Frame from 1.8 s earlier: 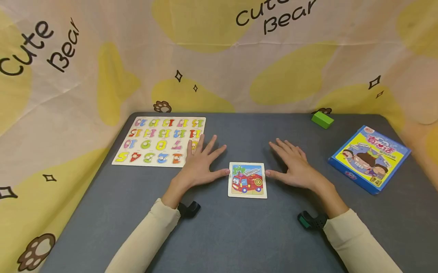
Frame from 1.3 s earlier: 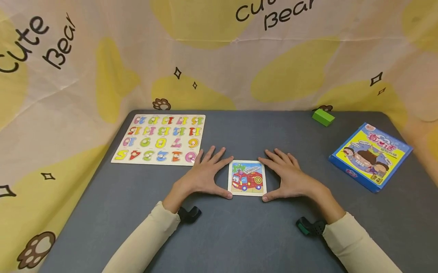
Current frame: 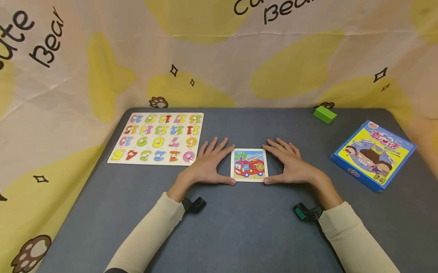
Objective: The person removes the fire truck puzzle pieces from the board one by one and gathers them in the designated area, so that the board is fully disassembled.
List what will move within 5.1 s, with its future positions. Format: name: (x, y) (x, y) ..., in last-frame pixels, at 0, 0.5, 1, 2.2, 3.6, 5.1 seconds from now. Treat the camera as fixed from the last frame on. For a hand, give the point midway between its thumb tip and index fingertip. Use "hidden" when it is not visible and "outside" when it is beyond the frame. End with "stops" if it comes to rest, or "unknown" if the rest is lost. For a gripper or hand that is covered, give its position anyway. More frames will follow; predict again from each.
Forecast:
left hand: (232, 163) (238, 172) (239, 174) (245, 190) stops
right hand: (261, 163) (257, 167) (256, 169) (258, 162) (240, 155) (238, 156)

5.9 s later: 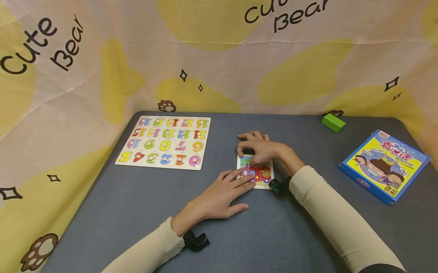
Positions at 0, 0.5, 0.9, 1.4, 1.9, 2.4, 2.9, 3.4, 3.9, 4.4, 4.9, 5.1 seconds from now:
green and blue corner puzzle piece: (245, 161) (245, 161) (245, 161) (245, 161) (245, 161) (246, 155) (251, 137) (250, 129) (249, 128) stops
right hand: (245, 161) (242, 161) (243, 159) (243, 159) (241, 161) (243, 154) (249, 136) (249, 128) (250, 126) (250, 124) (253, 124) (254, 135)

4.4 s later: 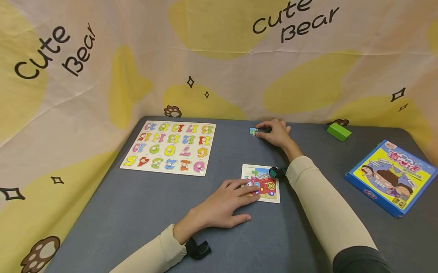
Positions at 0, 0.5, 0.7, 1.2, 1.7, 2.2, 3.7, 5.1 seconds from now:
right hand: (255, 130) (258, 131) (259, 142) (260, 171) (258, 172) stops

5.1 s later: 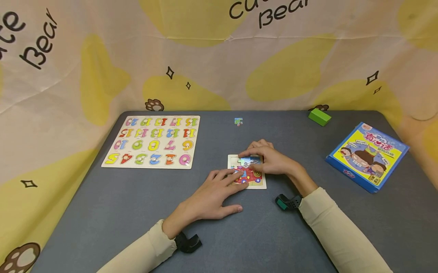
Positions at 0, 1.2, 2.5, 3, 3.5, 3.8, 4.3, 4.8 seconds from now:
blue edge puzzle piece with green tab: (246, 162) (250, 151) (255, 127) (254, 122) stops
right hand: (241, 163) (245, 152) (257, 126) (257, 122) (256, 121) (256, 121) (258, 121) (263, 130)

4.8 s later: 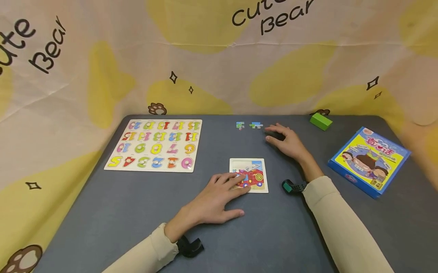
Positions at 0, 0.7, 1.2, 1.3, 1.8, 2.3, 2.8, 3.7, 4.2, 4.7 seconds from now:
right hand: (264, 134) (255, 161) (253, 170) stops

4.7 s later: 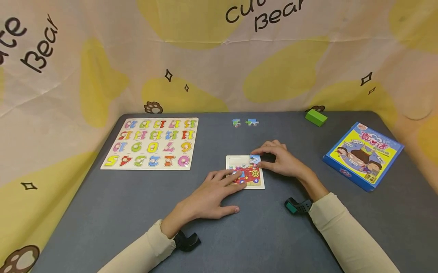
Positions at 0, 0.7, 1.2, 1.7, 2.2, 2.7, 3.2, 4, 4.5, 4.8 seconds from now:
blue corner puzzle piece with ladder: (255, 159) (260, 154) (259, 154) (260, 155) (260, 150) (268, 133) (270, 125) (269, 123) stops
right hand: (252, 160) (259, 153) (257, 155) (256, 157) (257, 151) (265, 134) (268, 125) stops

